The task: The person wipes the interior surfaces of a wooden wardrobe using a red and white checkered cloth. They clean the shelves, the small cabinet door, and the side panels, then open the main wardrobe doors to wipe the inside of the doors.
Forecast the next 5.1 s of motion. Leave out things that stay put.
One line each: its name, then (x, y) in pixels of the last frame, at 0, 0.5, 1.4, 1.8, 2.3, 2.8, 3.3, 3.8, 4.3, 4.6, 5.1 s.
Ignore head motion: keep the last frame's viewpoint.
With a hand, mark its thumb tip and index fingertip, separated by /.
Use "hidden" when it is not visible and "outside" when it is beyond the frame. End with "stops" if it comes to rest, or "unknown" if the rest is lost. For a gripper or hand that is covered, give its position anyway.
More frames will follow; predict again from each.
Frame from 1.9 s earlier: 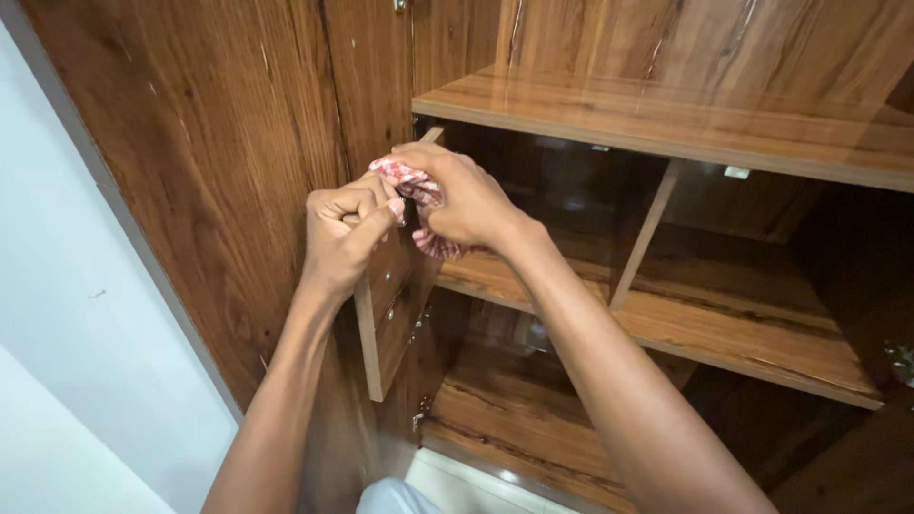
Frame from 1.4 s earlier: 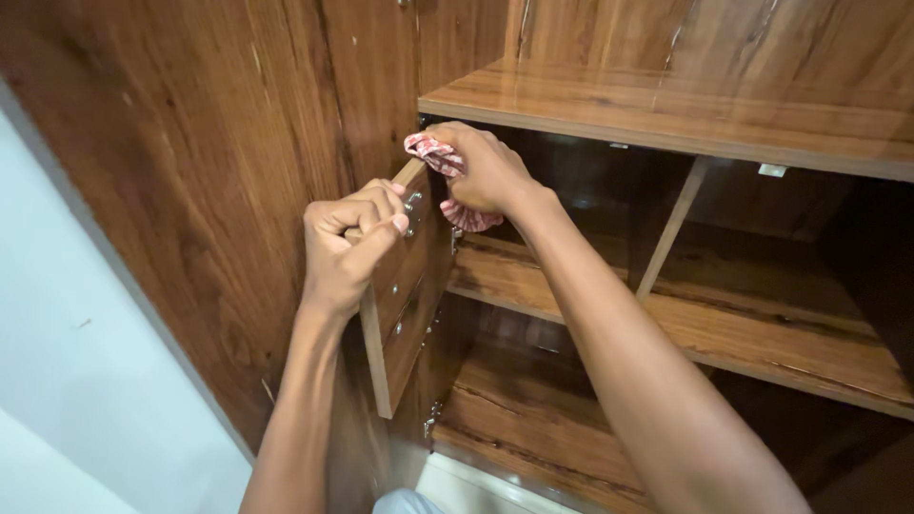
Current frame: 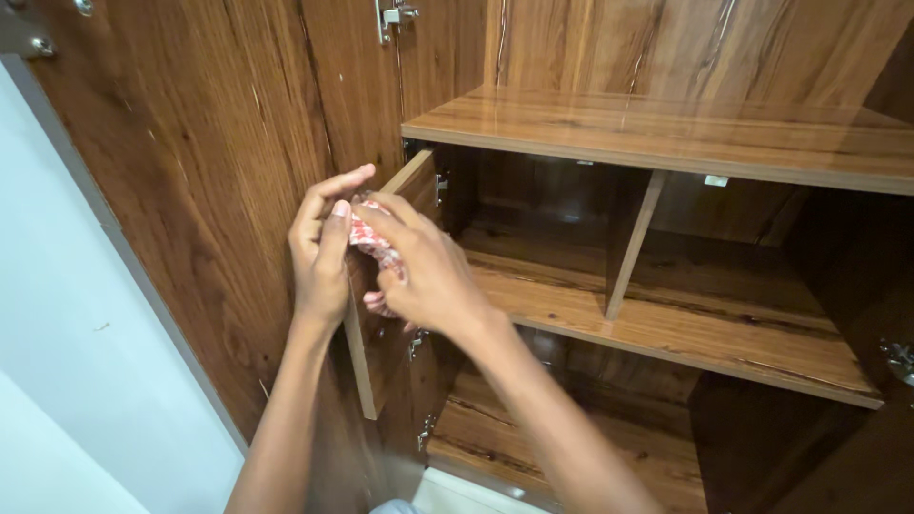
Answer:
red and white checkered cloth: (374, 246) (363, 269) (365, 385) (365, 339) (381, 324) (399, 379) (405, 257) (398, 273) (397, 276) (404, 278) (425, 256)
left hand: (342, 204)/(359, 180) (340, 204)/(379, 206) (330, 207)/(370, 244) (332, 204)/(374, 243) (334, 204)/(377, 242) (339, 205)/(379, 244) (341, 204)/(386, 236) (342, 205)/(390, 230) (343, 206)/(389, 231) (346, 204)/(393, 230) (353, 205)/(397, 235)
right hand: (392, 270)/(359, 208) (379, 314)/(375, 247) (382, 355)/(383, 322) (380, 294)/(381, 276) (398, 288)/(401, 269) (414, 336)/(419, 320) (412, 207)/(409, 190) (397, 232)/(409, 203) (400, 245)/(405, 217) (403, 248)/(409, 225) (420, 229)/(421, 218)

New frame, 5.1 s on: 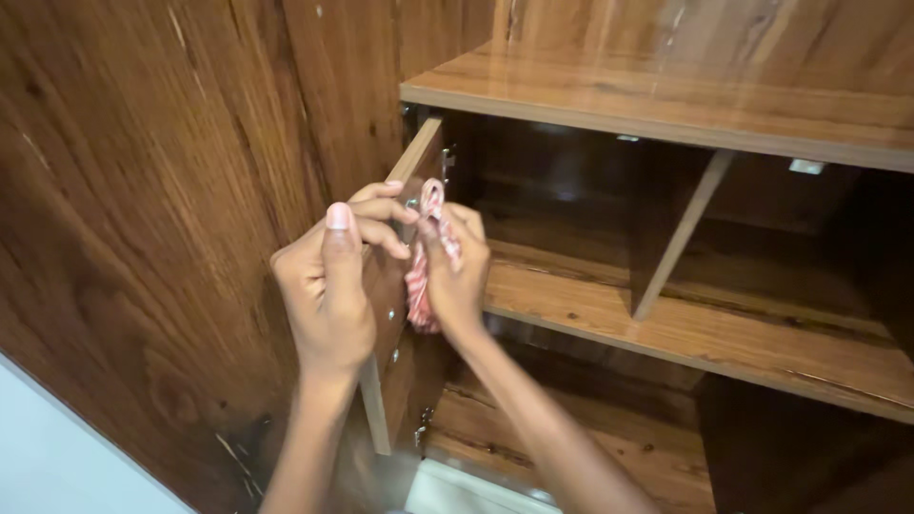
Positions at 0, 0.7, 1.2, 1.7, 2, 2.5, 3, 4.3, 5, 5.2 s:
red and white checkered cloth: (427, 257) (436, 261) (405, 341) (524, 375) (573, 361) (512, 295) (488, 249) (590, 280) (556, 249) (520, 245)
left hand: (337, 212)/(398, 248) (339, 207)/(393, 247) (340, 208)/(392, 244) (510, 428)/(492, 404) (530, 334)/(540, 342) (514, 293)/(511, 281) (533, 241)/(539, 231) (597, 300)/(599, 255) (571, 264)/(549, 255) (530, 258)/(509, 271)
right hand: (422, 224)/(422, 210) (434, 232)/(431, 214) (412, 312)/(417, 290) (539, 352)/(535, 334) (606, 335)/(587, 327) (693, 315)/(710, 300) (696, 330)/(700, 304) stops

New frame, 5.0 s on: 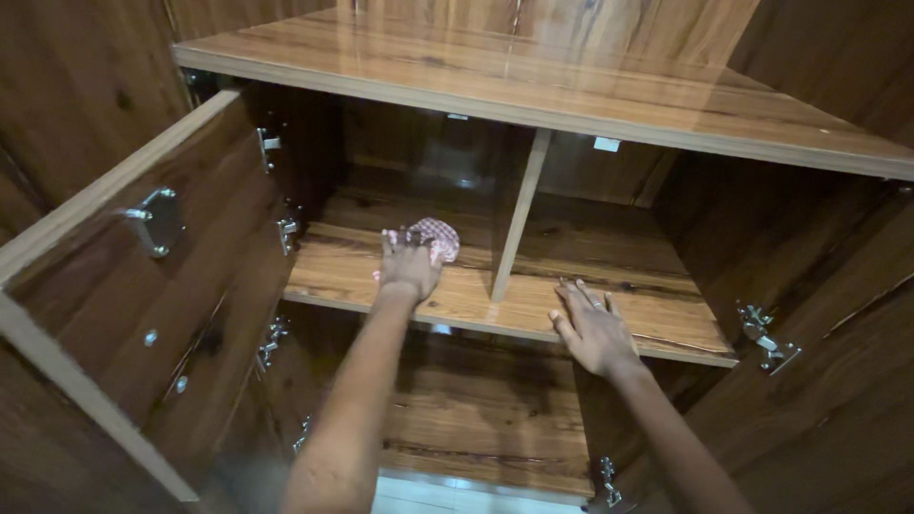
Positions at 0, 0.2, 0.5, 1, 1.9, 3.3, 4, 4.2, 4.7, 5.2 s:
red and white checkered cloth: (428, 243) (392, 240) (330, 241) (339, 259) (453, 274) (325, 254) (430, 265) (459, 266) (421, 256) (343, 247)
left hand: (443, 257)/(423, 249) (401, 253)/(382, 269) (359, 250)/(339, 239) (360, 268)/(331, 265) (475, 289)/(461, 261) (351, 269)/(333, 241) (454, 285)/(452, 256) (481, 293)/(479, 263) (445, 269)/(439, 246) (366, 259)/(359, 244)

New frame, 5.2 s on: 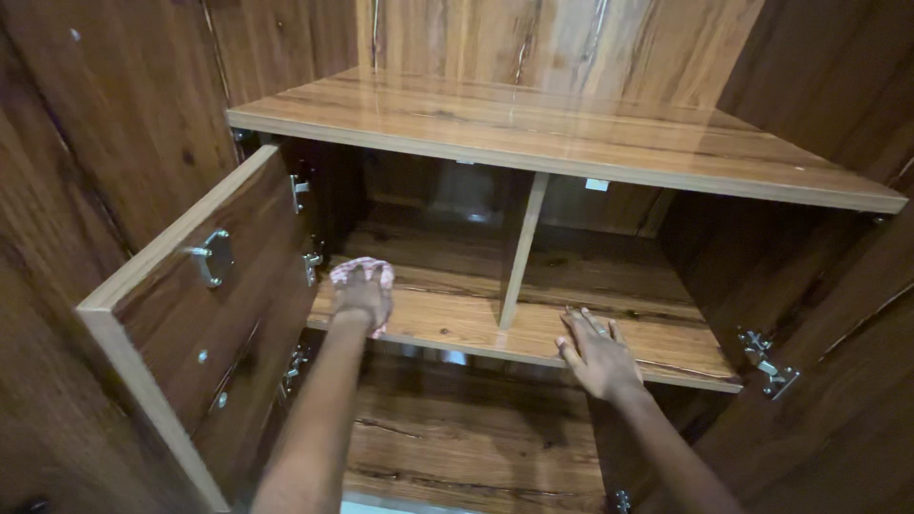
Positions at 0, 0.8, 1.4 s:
red and white checkered cloth: (363, 278) (386, 286) (470, 291)
left hand: (384, 289)/(377, 275) (409, 305)/(402, 276) (489, 309)/(487, 285)

